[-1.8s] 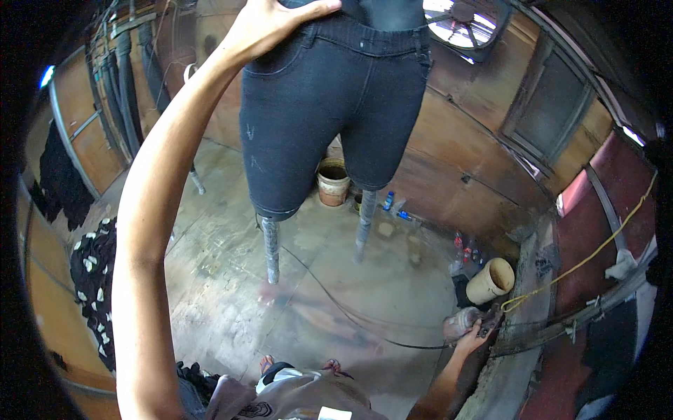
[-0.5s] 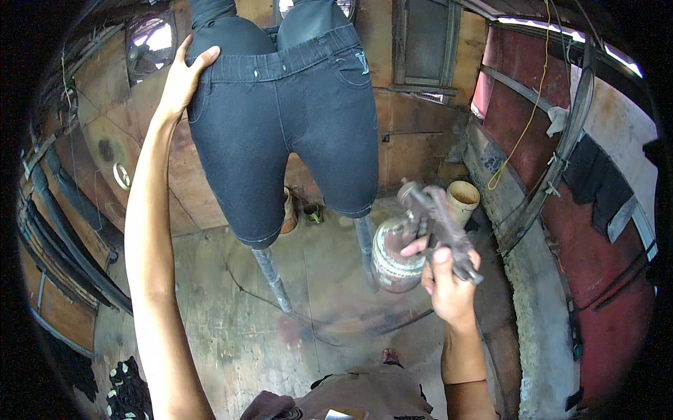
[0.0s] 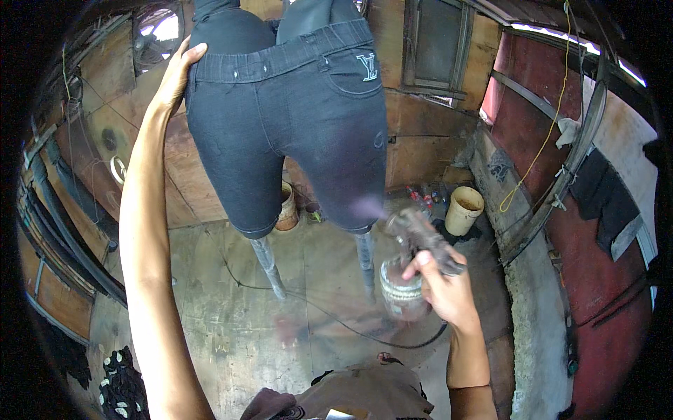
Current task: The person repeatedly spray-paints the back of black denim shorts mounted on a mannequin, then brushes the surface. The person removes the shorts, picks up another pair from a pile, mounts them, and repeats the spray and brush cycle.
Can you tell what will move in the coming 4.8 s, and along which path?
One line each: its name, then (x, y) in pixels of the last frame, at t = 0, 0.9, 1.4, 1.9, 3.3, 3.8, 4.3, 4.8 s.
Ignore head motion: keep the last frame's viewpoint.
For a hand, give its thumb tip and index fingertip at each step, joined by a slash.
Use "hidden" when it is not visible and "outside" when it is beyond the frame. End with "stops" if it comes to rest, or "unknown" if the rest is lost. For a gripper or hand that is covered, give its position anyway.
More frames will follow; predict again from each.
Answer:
metal spray gun with paint cup: (414, 260) (363, 272) (344, 294) (356, 331) (461, 246) (389, 256) (365, 255) (356, 275)
black denim shorts with white patterned pocket: (286, 124) (295, 132) (283, 143) (272, 136) (276, 125) (266, 127) (270, 131) (277, 126)
hanging two-legged mannequin form: (289, 136) (296, 146) (281, 156) (274, 151) (281, 141) (272, 140) (272, 146) (280, 142)
left hand: (200, 44)/(192, 39) (227, 41)/(181, 34) (256, 36)/(182, 31) (238, 45)/(184, 25) (185, 25)/(203, 36) (191, 27)/(182, 41) (218, 27)/(170, 45) (204, 29)/(179, 47)
right hand: (419, 249)/(414, 228) (393, 287)/(372, 276) (352, 302)/(352, 255) (343, 314)/(341, 303) (470, 256)/(466, 217) (386, 245)/(383, 222) (351, 231)/(355, 209) (353, 261)/(349, 236)

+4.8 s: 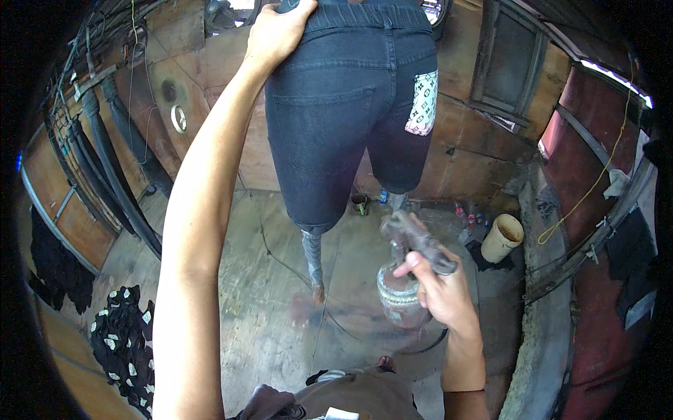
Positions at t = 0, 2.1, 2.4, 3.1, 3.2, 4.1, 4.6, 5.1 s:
metal spray gun with paint cup: (409, 268) (517, 294) (525, 274) (512, 264) (514, 260) (513, 254) stops
black denim shorts with white patterned pocket: (352, 110) hidden (390, 128) (355, 104) (355, 104) (373, 107) stops
paintbrush with orange-tipped handle: hidden hidden hidden hidden hidden hidden (436, 182) (406, 187)
hanging two-legged mannequin form: (352, 126) hidden (402, 149) (355, 118) stops
right hand: (412, 253)/(410, 230) (525, 278)/(531, 271) (539, 253)/(537, 255) (516, 263)/(532, 263) (506, 265)/(527, 263) outside (408, 177)/(408, 168) (418, 173)/(410, 154)

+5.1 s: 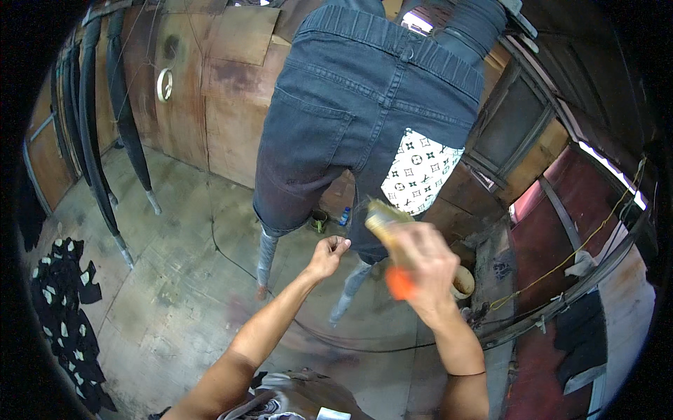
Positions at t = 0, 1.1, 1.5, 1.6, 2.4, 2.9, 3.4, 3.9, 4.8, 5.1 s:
black denim shorts with white patterned pocket: (368, 136) (360, 143) (364, 140) (361, 140) (358, 142) (371, 143) (350, 166) (317, 326) (289, 415) (143, 396)
paintbrush with orange-tipped handle: (391, 247) (431, 250) (416, 241) (505, 154) outside outside hidden hidden hidden hidden
left hand: (349, 240)/(350, 247) (333, 249)/(335, 255) (334, 244)/(335, 252) (332, 245)/(334, 254) (254, 197)/(261, 202) (270, 165)/(270, 176) (271, 204)/(270, 214) (281, 335)/(280, 344) outside outside
right hand: (411, 241)/(412, 222) (425, 249)/(428, 236) (406, 241)/(409, 233) (489, 148)/(498, 138) (490, 134)/(498, 126) (404, 227)/(394, 229) (381, 255)/(380, 253) (337, 357)/(340, 360) (301, 384)/(313, 387) (167, 382)/(172, 382)

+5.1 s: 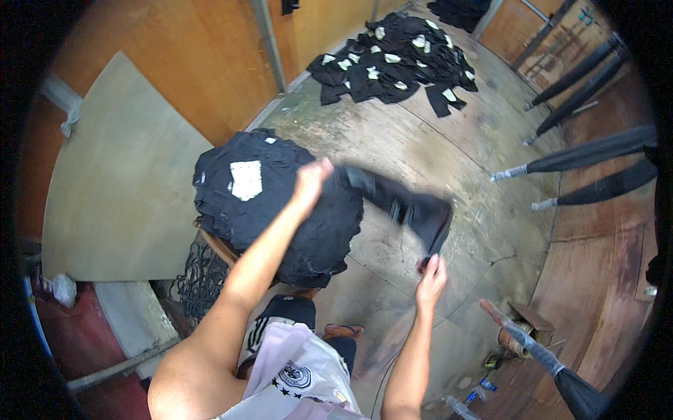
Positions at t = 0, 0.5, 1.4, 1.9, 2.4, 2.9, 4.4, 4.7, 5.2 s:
black denim shorts with white patterned pocket: (405, 208) (321, 76) (321, 76) (321, 76) (321, 76) (321, 76) hidden hidden hidden
black denim shorts with white patterned pocket: (268, 202) (272, 197) (402, 330) (370, 363) (418, 377) (373, 363) (368, 359) (377, 340) (475, 369)
left hand: (329, 180)/(323, 177) (254, 179)/(243, 183) (377, 328)/(378, 311) (384, 377)/(376, 370) (407, 367)/(414, 360) (387, 347)/(392, 348) (392, 357)/(387, 356) (396, 323)/(389, 321) (507, 340)/(497, 338)
right hand: (433, 261)/(427, 261) (348, 338)/(352, 340) (381, 345)/(391, 344) (366, 385)/(370, 378) (401, 412)/(412, 407) (370, 393)/(368, 393) (361, 386)/(359, 384) (388, 373)/(386, 371) (478, 402)/(475, 400)

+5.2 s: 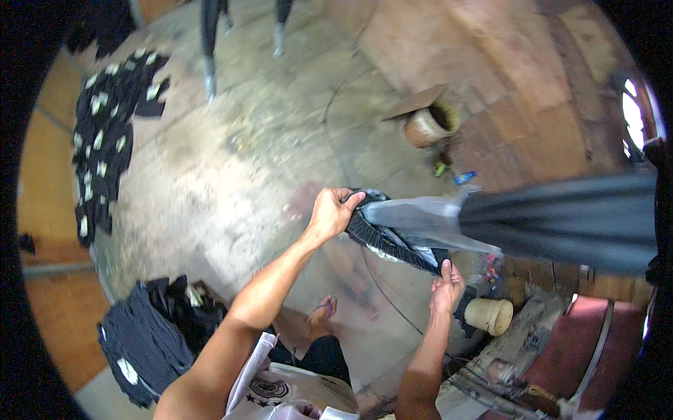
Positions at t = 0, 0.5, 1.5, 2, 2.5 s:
black denim shorts with white patterned pocket: (394, 239) (504, 259) hidden (615, 176) (609, 161)
left hand: (363, 195)/(353, 205) (526, 137)/(505, 146) unknown
right hand: (444, 260)/(439, 260) (558, 289)/(559, 301) unknown

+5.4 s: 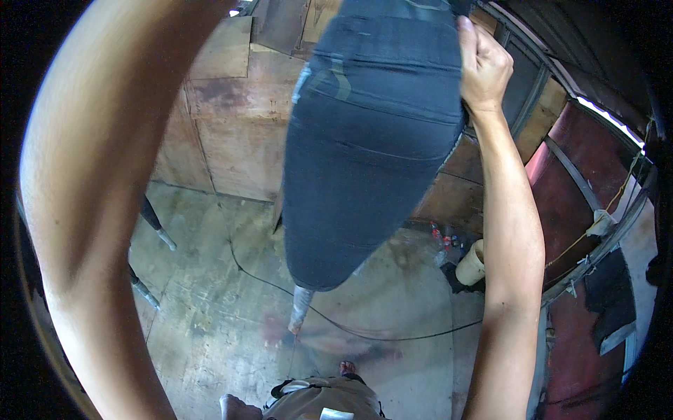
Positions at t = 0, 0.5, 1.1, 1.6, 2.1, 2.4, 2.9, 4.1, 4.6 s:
metal spray gun with paint cup: hidden hidden (512, 306) (507, 299) (486, 323) (463, 339) stops
black denim shorts with white patterned pocket: (370, 142) (429, 181) (430, 192) (422, 196) (421, 266) (421, 286) stops
hanging two-legged mannequin form: (366, 152) (419, 191) (415, 200) (407, 204) (387, 285) (376, 307) stops
right hand: (458, 20)/(462, 31) (519, 266)/(529, 258) (511, 296)/(526, 289) (500, 293)/(512, 285) (496, 312)/(505, 312) (473, 367)/(486, 357) outside outside outside

